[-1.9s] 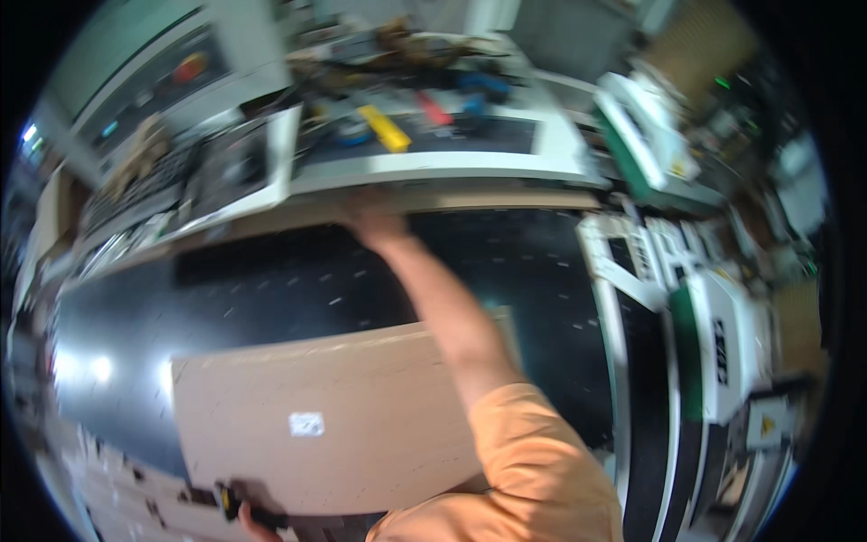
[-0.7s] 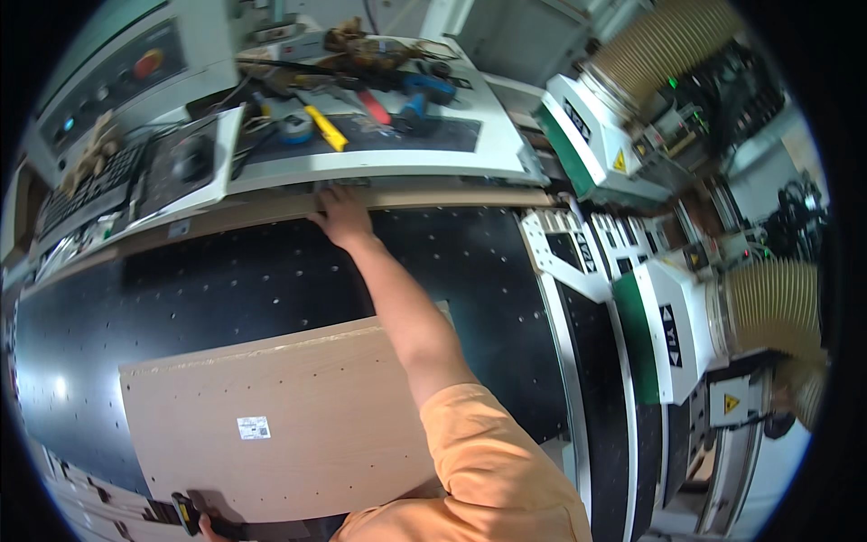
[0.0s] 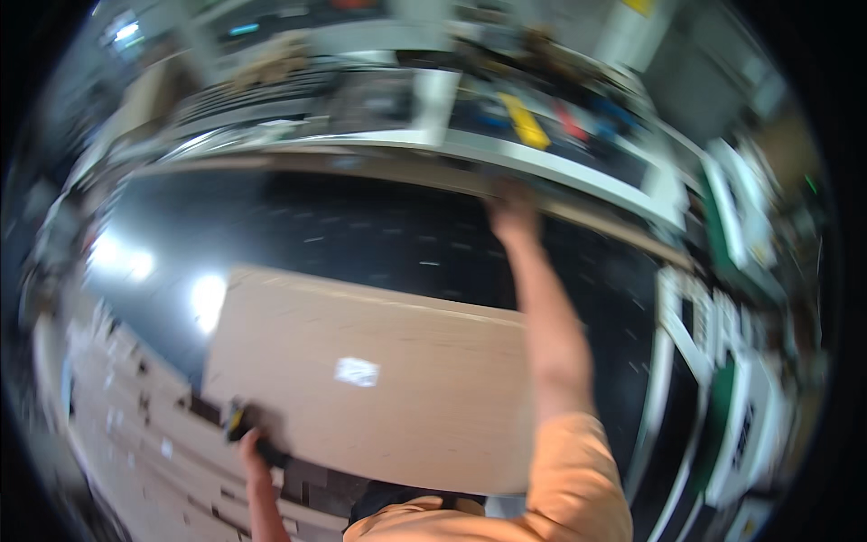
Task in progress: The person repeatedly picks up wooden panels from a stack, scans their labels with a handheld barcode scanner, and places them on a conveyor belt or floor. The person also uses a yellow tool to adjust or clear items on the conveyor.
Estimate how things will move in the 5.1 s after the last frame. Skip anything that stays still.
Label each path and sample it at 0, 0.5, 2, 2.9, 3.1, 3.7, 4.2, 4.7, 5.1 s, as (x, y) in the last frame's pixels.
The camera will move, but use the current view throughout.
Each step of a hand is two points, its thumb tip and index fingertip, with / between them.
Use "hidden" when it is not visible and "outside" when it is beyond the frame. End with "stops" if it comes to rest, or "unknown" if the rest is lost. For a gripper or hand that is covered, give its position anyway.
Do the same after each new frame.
black handheld barcode scanner: (248, 427) (262, 415) outside outside hidden outside hidden hidden hidden
wide drilled wooden panel: (377, 379) (381, 360) outside outside hidden outside outside hidden hidden
left hand: (252, 429)/(256, 429) (271, 417)/(271, 407) outside outside unknown
right hand: (489, 200)/(499, 185) (566, 335)/(588, 312) outside unknown

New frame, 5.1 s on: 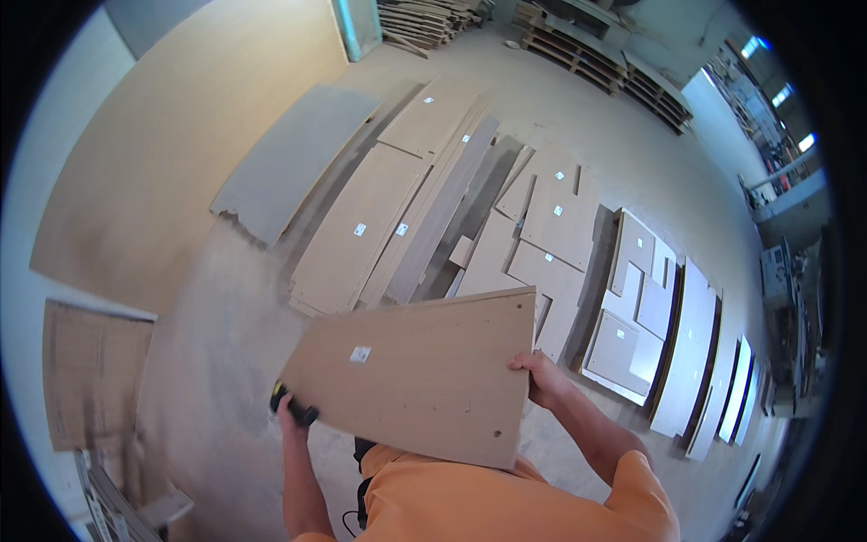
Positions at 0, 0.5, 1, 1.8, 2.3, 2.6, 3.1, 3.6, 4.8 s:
black handheld barcode scanner: (289, 404) (269, 300) (243, 324) (309, 333) (449, 456) outside outside outside outside
wide drilled wooden panel: (404, 377) (414, 194) (416, 160) (427, 126) (427, 126) (427, 126) hidden hidden hidden
left hand: (294, 393)/(298, 388) (271, 296)/(277, 300) (249, 318)/(254, 328) (316, 352)/(316, 347) (437, 474)/(435, 462) outside/(508, 540) outside outside outside
right hand: (512, 362)/(499, 360) (425, 203)/(425, 202) (404, 159)/(403, 160) (430, 385)/(429, 391) (459, 464)/(458, 461) (480, 534)/(478, 530) outside outside outside

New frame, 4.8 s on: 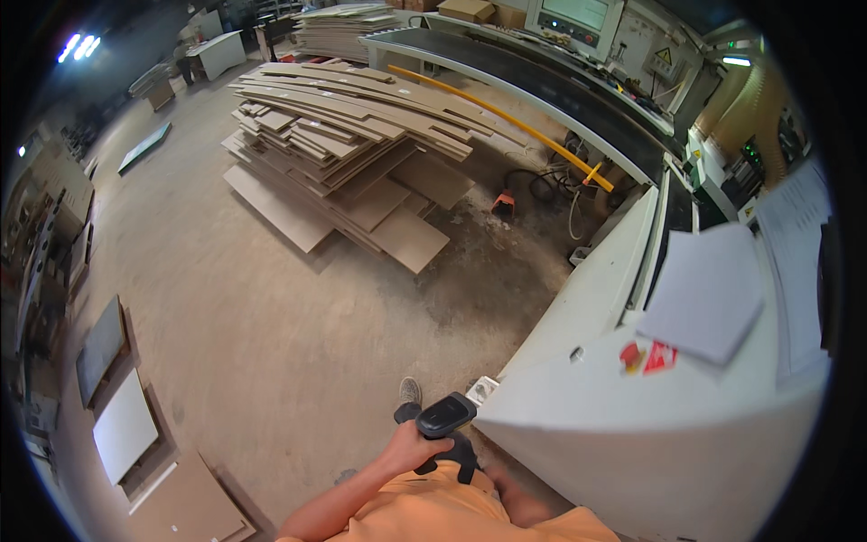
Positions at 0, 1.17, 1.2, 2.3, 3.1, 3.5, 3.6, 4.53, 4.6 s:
black handheld barcode scanner: (444, 417) (499, 140) (501, 137) (451, 99) (454, 103) (467, 96) (479, 92) (523, 95) (512, 98)
long narrow wooden strip: (393, 98) (393, 98) (393, 98) (460, 99) (464, 104) (472, 98) (477, 93) (522, 86) (521, 85)
left hand: (451, 445)/(446, 433) (502, 141)/(498, 147) (506, 138)/(502, 143) (452, 102)/(441, 102) (459, 107)/(451, 111) (475, 95)/(473, 102) (486, 92)/(483, 98) (531, 98)/(528, 99) (520, 101)/(514, 102)
right hand: (476, 466)/(474, 468) (520, 176)/(524, 166) (519, 169)/(523, 156) (599, 195)/(600, 187) (599, 192)/(601, 184) (610, 181)/(614, 175) (614, 180)/(619, 175) (608, 149)/(615, 148) (607, 147)/(614, 144)

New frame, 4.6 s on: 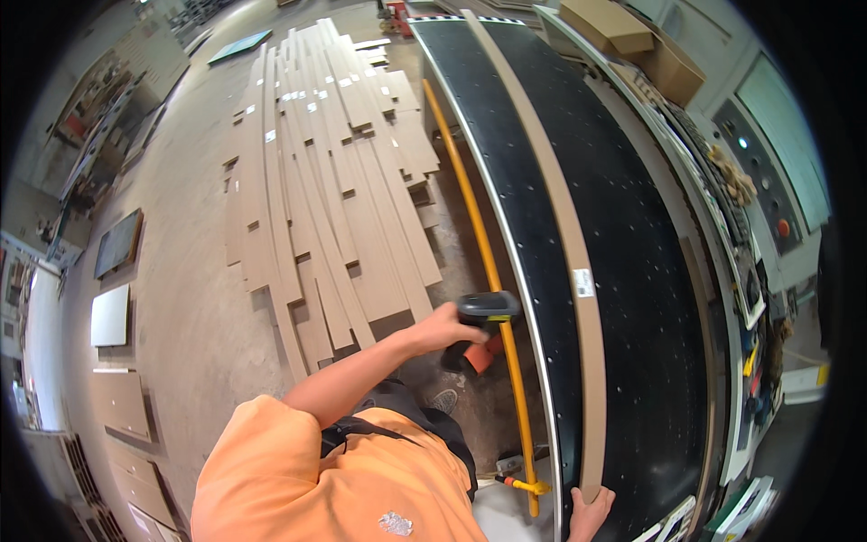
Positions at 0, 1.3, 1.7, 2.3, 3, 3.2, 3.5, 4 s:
black handheld barcode scanner: (481, 314) (282, 324) (279, 292) (388, 316) (529, 272) (505, 245) (513, 241) (523, 241)
long narrow wooden strip: (272, 156) (272, 156) (281, 165) (375, 290) (547, 254) stops
left hand: (480, 339)/(483, 322) (289, 333)/(288, 337) (291, 300)/(289, 300) (399, 327)/(400, 322) (523, 296)/(521, 286) (491, 261)/(480, 248) (501, 257)/(488, 243) (513, 259)/(498, 245)
right hand: (576, 492)/(600, 488) (311, 312)/(327, 304) (348, 341)/(357, 339) (478, 502)/(507, 493) (548, 454)/(583, 443) (552, 441)/(596, 426) (549, 437)/(593, 425) (548, 434)/(593, 423)

